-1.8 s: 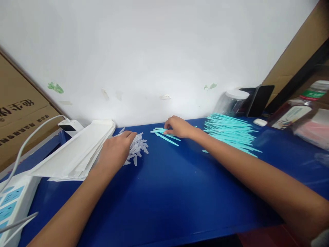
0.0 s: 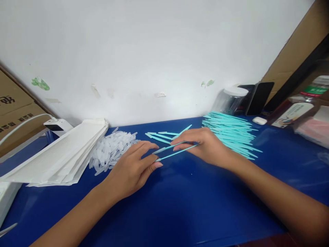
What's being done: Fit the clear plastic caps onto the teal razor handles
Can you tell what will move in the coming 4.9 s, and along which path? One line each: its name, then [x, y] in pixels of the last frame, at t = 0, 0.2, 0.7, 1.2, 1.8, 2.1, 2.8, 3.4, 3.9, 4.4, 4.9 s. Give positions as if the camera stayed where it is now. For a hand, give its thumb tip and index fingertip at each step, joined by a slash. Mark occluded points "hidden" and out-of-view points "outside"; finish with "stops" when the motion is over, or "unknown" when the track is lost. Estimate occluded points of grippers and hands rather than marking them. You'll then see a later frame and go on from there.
teal razor handle: [176, 152] [177, 156] [178, 155] [183, 164] [192, 173] [190, 169] [185, 163] [189, 166] [190, 172] [192, 171] [193, 173]
teal razor handle: [168, 148] [170, 152] [171, 149] [180, 156] [188, 167] [187, 164] [183, 157] [184, 164] [185, 169] stops
teal razor handle: hidden hidden [179, 141] [179, 143] [172, 160] [178, 153] [174, 154] [176, 157] [177, 159] [176, 156] [170, 158]
teal razor handle: [182, 132] [182, 132] [182, 132] [182, 132] [182, 132] [181, 134] [175, 141] [171, 149] [169, 151] [167, 149] [166, 152]
teal razor handle: [170, 133] [170, 133] [170, 133] [170, 133] [170, 133] [170, 133] hidden hidden [176, 137] [179, 143] [170, 144]
left hand: [157, 164]/[160, 163] [159, 168]/[159, 172] [159, 166]/[159, 168] [163, 172]/[170, 167] [170, 182]/[173, 187] [167, 180]/[175, 178] [164, 174]/[173, 169] [165, 177]/[172, 175] [169, 181]/[176, 178] [166, 180]/[172, 177] [166, 181]/[171, 179]
right hand: [177, 149]/[171, 148] [177, 153]/[168, 153] [185, 143]/[181, 140] [183, 141]/[185, 142] [174, 153]/[174, 157] [186, 133]/[183, 131] [183, 141]/[186, 142] [182, 145]/[183, 146] [182, 135]/[178, 137] [180, 147]/[176, 143] [177, 163]/[172, 163]

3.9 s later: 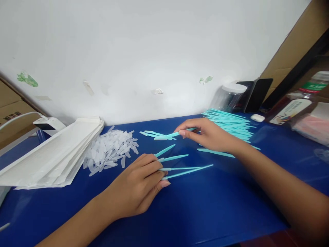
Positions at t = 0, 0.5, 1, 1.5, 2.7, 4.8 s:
teal razor handle: [188, 172] [190, 171] [191, 172] [198, 186] [177, 155] hidden
teal razor handle: [182, 168] [184, 166] [183, 167] [181, 175] [168, 154] hidden
teal razor handle: [174, 158] [173, 155] [167, 156] [167, 161] hidden hidden
teal razor handle: [174, 134] [176, 141] [166, 143] stops
left hand: [165, 181]/[173, 177] [163, 180]/[169, 177] [163, 181]/[168, 179] [165, 190]/[163, 194] [156, 167]/[155, 173] [154, 161]/[150, 165]
right hand: [180, 132]/[175, 135] [177, 145]/[174, 141] [174, 162]/[169, 162] [175, 160]/[174, 163] unknown

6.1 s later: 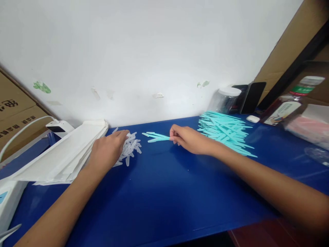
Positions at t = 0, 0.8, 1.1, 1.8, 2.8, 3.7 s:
teal razor handle: [162, 139] [161, 149] [164, 153] [180, 163] [175, 161] hidden
teal razor handle: [156, 136] hidden hidden [168, 154] [166, 155] [165, 149]
teal razor handle: [160, 134] [165, 143] [165, 147] [169, 142] [165, 148] [167, 138]
left hand: [122, 139]/[127, 132] [152, 155]/[151, 150] [155, 158]/[151, 161] [163, 168]/[163, 168] [161, 168]/[162, 167] [157, 157]/[155, 161]
right hand: [172, 138]/[173, 139] [167, 150]/[175, 150] [168, 154]/[176, 152] [170, 152]/[174, 152] [174, 156]/[172, 158] [175, 147]/[172, 148]

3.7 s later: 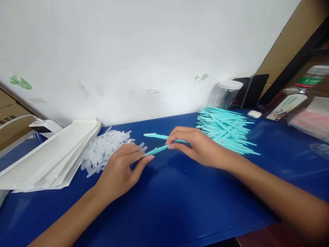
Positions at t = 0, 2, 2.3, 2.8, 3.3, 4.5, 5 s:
left hand: [151, 158]/[149, 163] [152, 161]/[153, 160] [149, 157]/[146, 153] [158, 160]/[163, 152] [135, 142]/[139, 142] [129, 140]/[129, 137] [137, 147]/[135, 146]
right hand: [171, 146]/[167, 148] [220, 110]/[221, 112] [184, 131]/[182, 133] [176, 143]/[172, 144] [180, 140]/[176, 142] [176, 142]/[174, 146] [179, 139]/[177, 142]

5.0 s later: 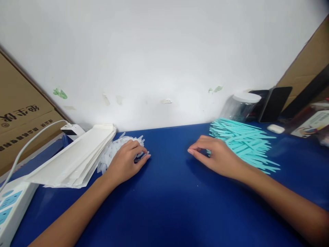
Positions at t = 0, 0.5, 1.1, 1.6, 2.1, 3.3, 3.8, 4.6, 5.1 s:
teal razor handle: hidden [254, 178] [253, 175] [208, 141] [181, 164] [187, 141] [183, 146] stops
clear plastic cap: [148, 154] [148, 155] [160, 154] [165, 156] [166, 161] [176, 136] [173, 137] stops
left hand: [149, 155]/[148, 154] [148, 154]/[147, 157] [156, 157]/[156, 158] [162, 158]/[163, 157] [163, 163]/[166, 160] [145, 166]/[136, 163] [152, 158]/[152, 158] [157, 154]/[151, 155] [158, 155]/[154, 151]
right hand: [191, 151]/[189, 154] [213, 127]/[212, 129] [233, 159]/[244, 156] [206, 140]/[211, 139] [189, 165]/[181, 163] [199, 145]/[195, 142] [231, 122]/[234, 125] [241, 142]/[243, 138] [240, 139]/[245, 138]

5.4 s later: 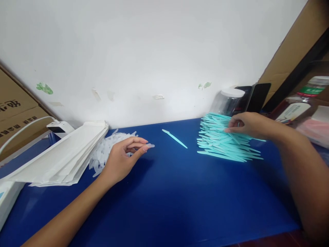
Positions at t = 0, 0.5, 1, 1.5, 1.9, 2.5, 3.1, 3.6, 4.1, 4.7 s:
teal razor handle: hidden hidden [175, 143] [172, 150] [172, 151] [171, 157] [167, 149] [177, 141] stops
teal razor handle: hidden hidden [193, 155] [191, 161] [191, 160] [189, 167] [193, 158] [197, 140] [190, 139] [177, 154]
clear plastic cap: [150, 145] [150, 146] [153, 146] [157, 150] [158, 155] [161, 157] [152, 150] [166, 140] stops
clear plastic cap: hidden hidden hidden hidden hidden hidden hidden [134, 154] [144, 153] [158, 160]
left hand: [149, 148]/[146, 145] [149, 148]/[147, 145] [150, 149]/[149, 147] [154, 154]/[155, 151] [156, 157]/[157, 153] [158, 162]/[161, 158] [153, 151]/[152, 148] [133, 153]/[132, 150] [143, 153]/[141, 157] [155, 156]/[155, 162]
right hand: [225, 131]/[230, 131] [222, 124]/[225, 124] [182, 145]/[184, 149] [177, 151]/[181, 154] [178, 151]/[182, 154] [172, 154]/[176, 160] [177, 151]/[178, 153] [184, 140]/[185, 138] [184, 143]/[185, 138] [180, 155]/[175, 160]

